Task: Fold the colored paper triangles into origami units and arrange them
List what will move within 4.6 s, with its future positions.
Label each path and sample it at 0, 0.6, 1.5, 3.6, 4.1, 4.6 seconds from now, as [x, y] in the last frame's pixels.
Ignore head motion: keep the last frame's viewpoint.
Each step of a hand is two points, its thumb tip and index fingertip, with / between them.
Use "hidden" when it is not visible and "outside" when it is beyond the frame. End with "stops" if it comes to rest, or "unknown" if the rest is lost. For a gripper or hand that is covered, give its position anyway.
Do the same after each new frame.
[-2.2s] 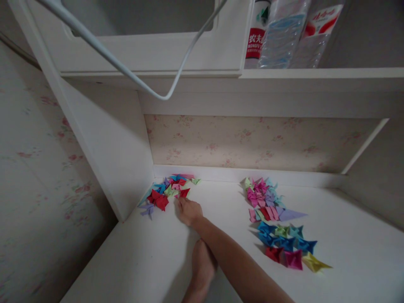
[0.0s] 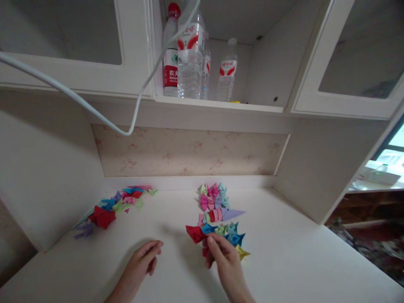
red origami boat: [196, 234] [248, 225] [246, 229] stops
light green origami boat: [153, 192] [153, 192] [153, 192] [153, 192] [153, 192] [160, 200]
left hand: [162, 244]/[163, 246] [163, 244]/[164, 248] [164, 244]/[164, 251] [146, 199]/[149, 199] [152, 199]/[156, 198] [157, 199]/[162, 198]
right hand: [210, 238]/[204, 241] [257, 223]/[254, 228] [244, 222]/[242, 223] unknown

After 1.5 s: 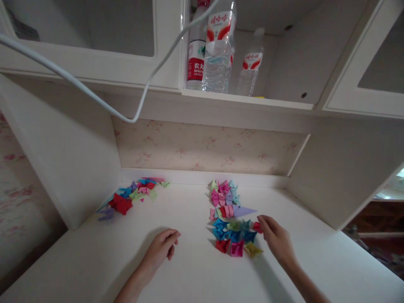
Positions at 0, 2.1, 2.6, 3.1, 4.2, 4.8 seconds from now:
light green origami boat: [165, 184] [165, 184] [165, 184] [172, 192] [186, 234] [183, 233]
left hand: [180, 234]/[180, 240] [159, 190]/[162, 190] [165, 191]/[168, 190] [170, 191]/[175, 191] [183, 238]/[184, 234] [176, 231]/[178, 233]

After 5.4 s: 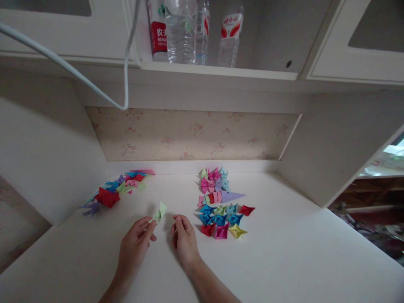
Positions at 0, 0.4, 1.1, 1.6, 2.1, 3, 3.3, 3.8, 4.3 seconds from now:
light green origami boat: [160, 213] [228, 210] [250, 222] stops
long pink paper triangle: [145, 172] [145, 172] [145, 172] [145, 172] [145, 172] [145, 171] [142, 168] [166, 205] [169, 213]
left hand: [157, 221]/[154, 219] [217, 213]/[216, 214] [242, 217]/[241, 216] [220, 216]/[221, 219] [162, 222]/[162, 225] [162, 225]/[165, 230] [163, 224]/[166, 229] [166, 224]/[154, 208] [160, 224]/[163, 219]

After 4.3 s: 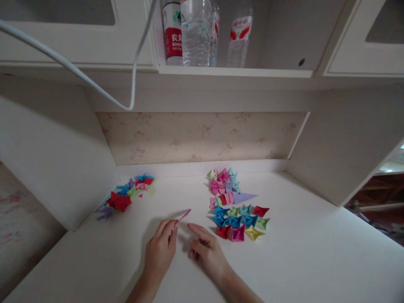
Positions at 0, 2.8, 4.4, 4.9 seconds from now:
long pink paper triangle: [182, 216] [246, 196] stops
left hand: [176, 228]/[178, 222] [233, 195]/[230, 205] unknown
right hand: [189, 239]/[186, 227] [190, 245]/[185, 250] [101, 237]/[95, 223] [89, 239]/[99, 228]

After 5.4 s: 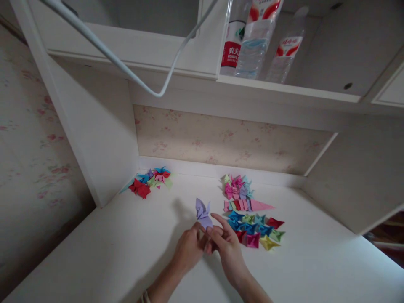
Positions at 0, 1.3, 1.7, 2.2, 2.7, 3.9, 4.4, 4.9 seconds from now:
lavender origami butterfly: [203, 214] [209, 228] [211, 228] [210, 228] [208, 228] [210, 230] stops
left hand: [209, 234]/[208, 232] [207, 225]/[209, 229] [208, 226]/[209, 229] [213, 229]/[215, 236] [211, 228]/[214, 234] [213, 232]/[215, 229] [214, 229]/[215, 233] [216, 232]/[217, 234]
right hand: [209, 226]/[209, 215] [215, 226]/[208, 229] [215, 226]/[208, 229] [213, 227]/[208, 234] [212, 228]/[206, 229] [214, 228]/[211, 231] [214, 228]/[210, 232] [218, 225]/[213, 227]

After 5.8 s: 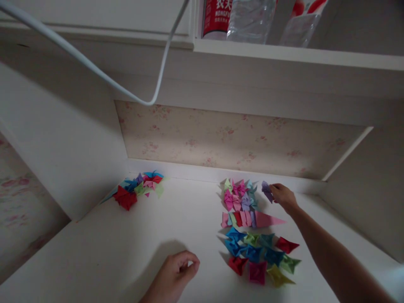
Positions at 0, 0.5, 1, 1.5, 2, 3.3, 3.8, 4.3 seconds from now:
small pink origami piece: [150, 184] [150, 184] [150, 184] [150, 184] [150, 184] [150, 184] [150, 182] [174, 194]
left hand: [200, 262]/[200, 270] [200, 261]/[199, 270] [198, 263]/[200, 269] [197, 266]/[199, 268] [198, 271]/[200, 270] unknown

